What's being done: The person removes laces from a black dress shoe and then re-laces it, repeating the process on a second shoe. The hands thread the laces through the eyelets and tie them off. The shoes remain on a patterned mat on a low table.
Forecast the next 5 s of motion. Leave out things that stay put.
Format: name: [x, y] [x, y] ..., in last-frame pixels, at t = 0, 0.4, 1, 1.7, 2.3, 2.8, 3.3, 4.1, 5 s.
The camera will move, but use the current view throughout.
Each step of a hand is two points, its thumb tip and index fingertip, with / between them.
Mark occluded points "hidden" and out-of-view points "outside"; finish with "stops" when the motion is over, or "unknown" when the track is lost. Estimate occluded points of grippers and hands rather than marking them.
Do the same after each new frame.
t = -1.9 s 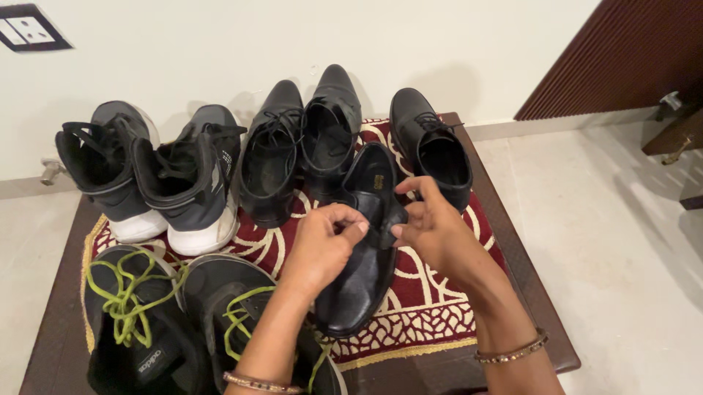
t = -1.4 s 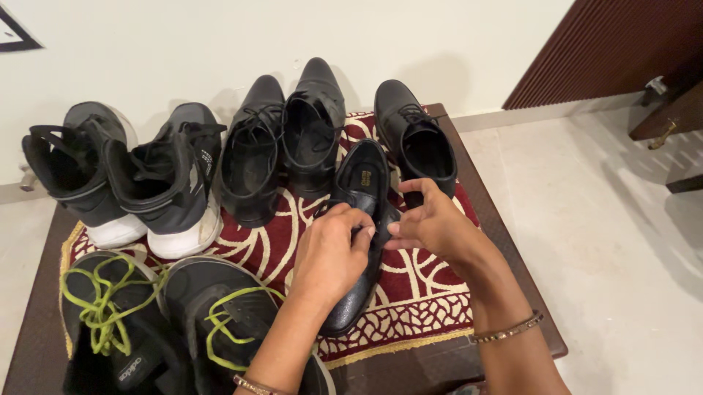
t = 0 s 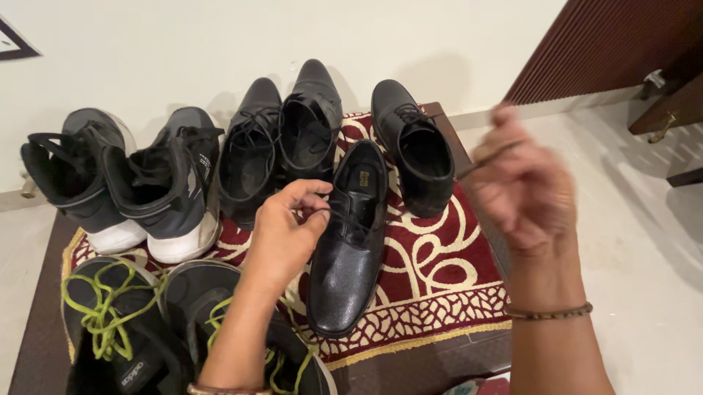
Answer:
black leather dress shoe: [350, 239] [350, 239] [350, 239] [350, 239] [341, 237] [335, 251] [334, 246] [334, 246] [340, 245]
black shoelace: [467, 172] [533, 106] [392, 116] [201, 224] [112, 213] [284, 198] [307, 206] [328, 209] [333, 222]
left hand: [323, 215]/[328, 189] [399, 211]/[404, 214] [294, 156]/[314, 140] [124, 127]/[104, 89] outside [226, 198]/[223, 176] [289, 218]/[290, 213] [319, 208]/[323, 207] [323, 216]/[326, 209]
right hand: [518, 156]/[510, 124] [598, 110]/[599, 106] [499, 110]/[505, 104] [365, 255]/[351, 198] [357, 198]/[361, 193] [327, 197]/[320, 170] [329, 200]/[314, 200] [344, 195]/[349, 193] [347, 229]/[347, 213]

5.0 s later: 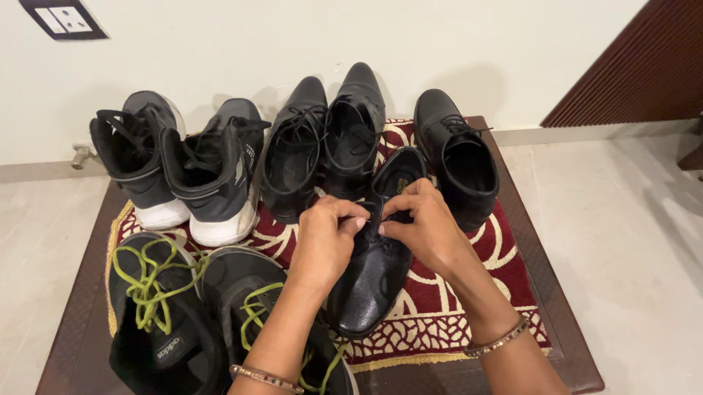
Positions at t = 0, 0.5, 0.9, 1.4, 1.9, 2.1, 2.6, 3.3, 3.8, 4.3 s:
black leather dress shoe: [376, 248] [378, 249] [378, 250] [379, 243] [395, 250] [396, 249] [379, 249] [379, 249] [386, 251] [394, 250]
black shoelace: [370, 225] [373, 226] [374, 225] [425, 187] [539, 189] [552, 185] [403, 142] [374, 203] [396, 231] [405, 236]
left hand: [361, 218]/[364, 212] [364, 219]/[350, 190] [367, 233]/[369, 195] [341, 224]/[336, 193] [399, 235]/[403, 197] [419, 217]/[417, 213] [324, 149]/[334, 151] [365, 194]/[366, 193] [385, 227]/[393, 219] [381, 235]/[397, 204]
right hand: [382, 233]/[382, 218] [381, 233]/[384, 220] [383, 229]/[383, 221] [487, 155]/[471, 158] [697, 108]/outside [702, 109]/outside [520, 128]/[518, 139] [396, 207]/[397, 207] [411, 231]/[413, 208] [415, 239]/[418, 211]

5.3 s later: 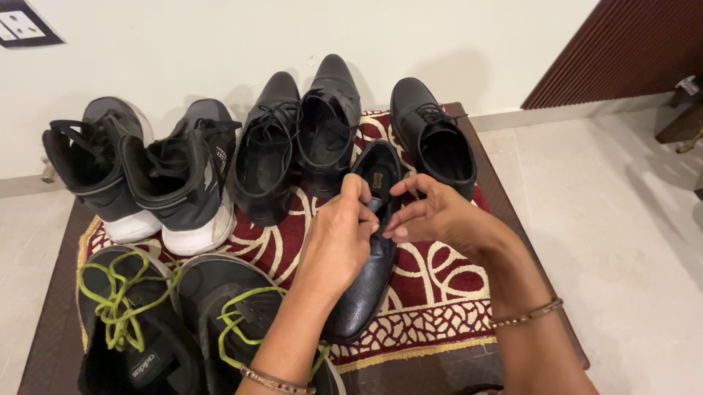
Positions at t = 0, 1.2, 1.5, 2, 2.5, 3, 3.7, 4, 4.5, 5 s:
black shoelace: [380, 228] [535, 226] [403, 188] [377, 182] [390, 208] [328, 197] [302, 191] [352, 205] [366, 219] [368, 222]
left hand: [366, 222]/[362, 197] [352, 211]/[360, 194] [391, 199]/[392, 172] [376, 192]/[372, 168] [377, 248]/[371, 237] [264, 161]/[279, 161] [208, 161]/[223, 156] [326, 196]/[339, 187] [356, 215]/[355, 208] [354, 216]/[337, 184]
right hand: [395, 234]/[391, 195] outside [436, 154]/[430, 146] [388, 167]/[389, 146] [406, 190]/[405, 187] [364, 227]/[351, 225] [384, 184]/[385, 187] [383, 214]/[387, 209] [379, 229]/[378, 215] [377, 226]/[377, 215]

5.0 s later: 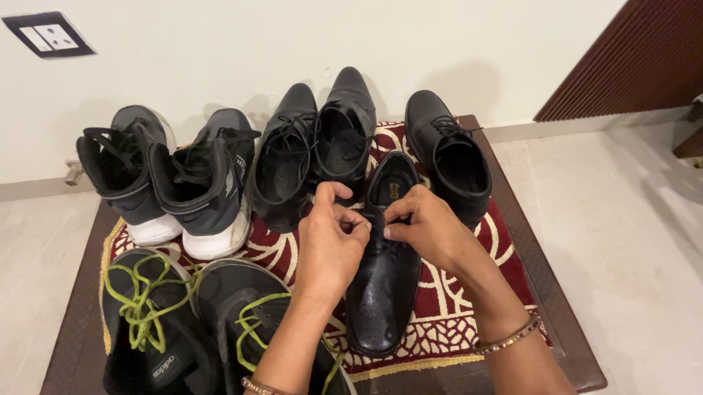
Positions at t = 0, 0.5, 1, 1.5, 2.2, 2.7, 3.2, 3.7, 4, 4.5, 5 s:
black shoelace: [377, 230] [380, 230] [379, 230] [381, 229] [412, 201] [478, 193] [436, 157] [311, 187] [371, 216] [397, 230] [404, 230]
left hand: [364, 225]/[348, 194] [370, 226]/[368, 210] [369, 228]/[367, 214] [374, 223]/[368, 209] [344, 226]/[341, 199] [370, 228]/[363, 208] [401, 195]/[398, 149] [224, 137]/[231, 126] [351, 189]/[348, 178] [378, 227]/[390, 219] [387, 226]/[393, 223]
right hand: [386, 235]/[385, 224] [387, 232]/[386, 218] [385, 226]/[383, 223] [383, 232]/[381, 217] [465, 163]/[466, 162] [590, 124]/[605, 118] [451, 144]/[452, 139] [416, 193]/[405, 184] [398, 211]/[398, 221] [409, 230]/[414, 203] [410, 226]/[416, 204]

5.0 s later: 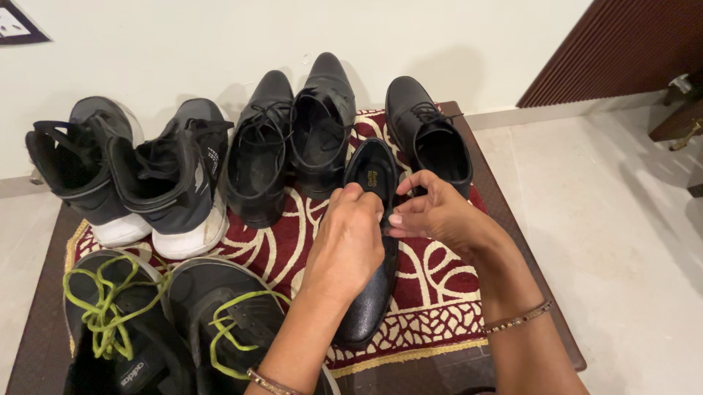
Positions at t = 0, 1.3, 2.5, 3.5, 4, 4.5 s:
black leather dress shoe: [376, 244] [363, 244] [332, 225] [377, 174] [383, 247] [382, 250]
black shoelace: [386, 222] [462, 179] [332, 225] [332, 225] [332, 225] [377, 202]
left hand: [369, 218]/[375, 215] [339, 192]/[336, 157] [308, 248]/[320, 155] [343, 216]/[319, 171] [360, 278]/[341, 235] [344, 195]/[338, 180]
right hand: [393, 218]/[399, 194] [528, 168]/[519, 132] [391, 192]/[389, 177] [421, 197]/[427, 178] [414, 184]/[415, 182] [412, 182]/[400, 200]

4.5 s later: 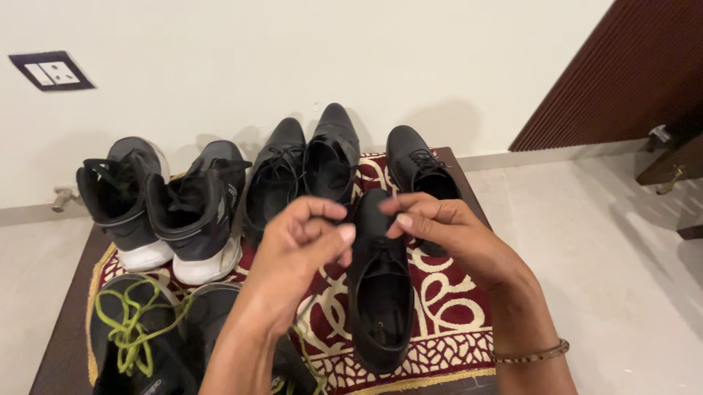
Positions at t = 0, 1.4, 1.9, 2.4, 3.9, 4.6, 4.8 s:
black shoelace: [377, 239] [374, 224] [395, 231] [389, 242] [384, 248] [380, 242] [387, 241]
left hand: [349, 232]/[344, 219] [360, 208]/[368, 205] [390, 237]/[394, 205] [353, 230]/[358, 233] [355, 219]/[359, 226] [372, 221]/[372, 214] [388, 246]/[379, 219]
right hand: [407, 223]/[397, 237] [385, 218]/[383, 212] [406, 216]/[397, 225] [438, 192]/[435, 178] [407, 252]/[403, 255] [388, 238]/[387, 241] [391, 232]/[397, 230]

